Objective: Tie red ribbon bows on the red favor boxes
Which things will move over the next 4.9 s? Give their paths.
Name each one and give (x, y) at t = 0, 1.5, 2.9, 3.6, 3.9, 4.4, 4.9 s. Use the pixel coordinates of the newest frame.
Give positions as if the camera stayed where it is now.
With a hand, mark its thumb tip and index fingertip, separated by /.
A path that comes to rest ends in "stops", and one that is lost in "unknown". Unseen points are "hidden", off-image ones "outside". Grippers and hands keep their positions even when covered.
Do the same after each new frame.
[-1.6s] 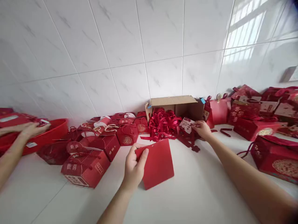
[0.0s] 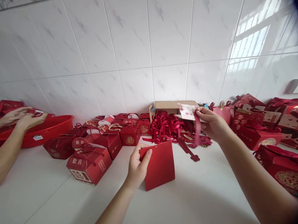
plain red paper gift bag: (159, 166) (159, 172) (162, 172) (164, 152) (161, 147) (180, 145) (185, 148)
wedding couple card with red strap: (189, 113) (160, 158) (158, 158) (169, 153) (168, 145) (180, 144) (184, 143)
left hand: (152, 149)/(149, 151) (152, 151)/(149, 152) (165, 161)/(148, 147) (141, 143)/(141, 145) (165, 129)/(156, 95) (165, 135)/(182, 132) (171, 131)/(181, 120)
right hand: (196, 114)/(195, 115) (170, 135)/(172, 136) (159, 149)/(163, 150) (170, 150)/(173, 151) (176, 158)/(175, 159) (184, 151)/(181, 150) (187, 148)/(185, 146)

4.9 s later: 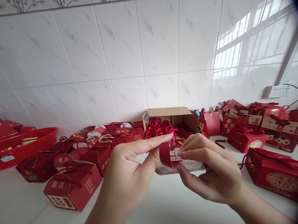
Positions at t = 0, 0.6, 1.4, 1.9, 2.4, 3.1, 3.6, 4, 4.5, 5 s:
plain red paper gift bag: (179, 164) (180, 164) (183, 164) (177, 154) (189, 163) (188, 159) (180, 162) (174, 171) (169, 187) (168, 182)
wedding couple card with red strap: (178, 158) (180, 160) (184, 162) (177, 154) (184, 164) (184, 159) (179, 162) (176, 162) (171, 167) (173, 166)
left hand: (164, 146)/(174, 134) (166, 150)/(180, 143) (170, 158)/(189, 156) (171, 165)/(181, 171) (171, 163)/(183, 166) (170, 156)/(184, 158) (171, 159)/(184, 154) (172, 151)/(168, 119) (165, 140)/(154, 115) (167, 141)/(149, 113)
right hand: (182, 164)/(179, 163) (182, 163)/(180, 161) (182, 162)/(183, 162) (183, 166)/(186, 168) (184, 164)/(183, 151) (180, 156)/(178, 149) (182, 160)/(181, 162) (181, 157)/(182, 163) (170, 152)/(173, 146) (170, 156)/(177, 150)

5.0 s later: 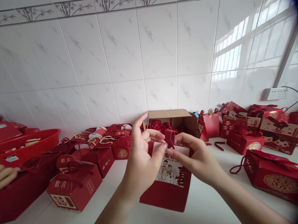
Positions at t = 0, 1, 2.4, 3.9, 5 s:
plain red paper gift bag: (166, 182) (261, 125) outside stops
wedding couple card with red strap: (171, 166) (264, 114) outside stops
red favor box with round flaps and rope handle: (75, 185) (75, 185) (75, 185) (109, 214) (120, 212)
red satin ribbon: hidden hidden hidden (170, 153) (176, 177)
left hand: (165, 142)/(148, 116) (140, 133)/(120, 110) (70, 198)/(44, 188) outside (122, 179)/(123, 172)
right hand: (167, 156)/(174, 151) (238, 122)/(249, 120) (164, 165)/(162, 145) (169, 156)/(166, 149) (166, 145)/(174, 154)

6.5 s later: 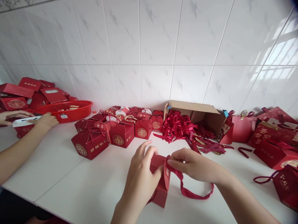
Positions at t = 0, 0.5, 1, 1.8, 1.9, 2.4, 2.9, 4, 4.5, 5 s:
red favor box with round flaps and rope handle: (158, 180) (157, 183) (157, 184) (156, 183) (160, 184) (175, 193) (178, 198) (183, 202) (181, 213) (181, 213)
red satin ribbon: (193, 195) (183, 190) (184, 189) (223, 164) (223, 174) (163, 163) (162, 165) hidden (183, 180) (179, 178)
left hand: (159, 164)/(159, 156) (157, 156)/(161, 160) (156, 156)/(157, 156) (146, 157)/(144, 151) (146, 157)/(144, 149) (155, 166)/(153, 152) (160, 169)/(157, 161) unknown
right hand: (168, 162)/(183, 170) (167, 157)/(167, 154) (163, 160)/(165, 169) (268, 118)/(247, 132) (246, 123)/(235, 137) (168, 161)/(171, 172) (167, 169)/(171, 178) (199, 167)/(192, 168) (218, 207)/outside (221, 187)/(218, 183)

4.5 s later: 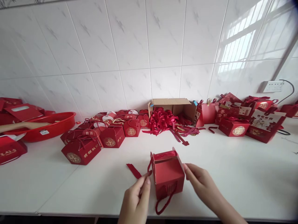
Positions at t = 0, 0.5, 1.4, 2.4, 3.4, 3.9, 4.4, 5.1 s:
red satin ribbon: (163, 156) (161, 156) (164, 161) (166, 166) (165, 167) (164, 133) (162, 129) (164, 162)
left hand: (150, 177)/(153, 184) (130, 164)/(131, 156) (132, 128)/(132, 123) (148, 117)/(149, 115) (150, 120)/(154, 123) (161, 128)/(162, 120) (156, 125)/(155, 115) (125, 169)/(131, 168)
right hand: (185, 165)/(188, 181) (188, 154)/(187, 153) (193, 123)/(190, 128) (184, 115)/(182, 114) (179, 114)/(177, 114) (168, 128)/(162, 132) (173, 127)/(164, 126) (214, 168)/(213, 168)

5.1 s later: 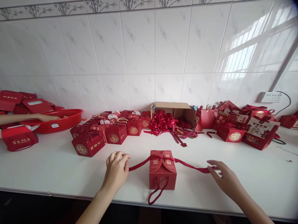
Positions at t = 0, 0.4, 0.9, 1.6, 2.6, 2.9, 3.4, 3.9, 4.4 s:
red satin ribbon: (162, 158) (163, 157) (163, 159) (164, 156) (164, 151) (164, 153) (160, 152) (164, 146) (163, 150)
left hand: (127, 161)/(132, 160) (155, 157)/(152, 155) (156, 159)/(141, 162) (157, 159)/(152, 147) (160, 150)/(161, 148) (156, 154)/(155, 151) (152, 153)/(146, 163) (165, 140)/(167, 144) (159, 152)/(159, 155)
right hand: (208, 166)/(207, 167) (173, 155)/(175, 160) (176, 156)/(184, 165) (180, 150)/(183, 158) (163, 156)/(164, 160) (165, 153)/(165, 156) (164, 153)/(162, 159) (162, 155)/(163, 160) (164, 149)/(166, 148)

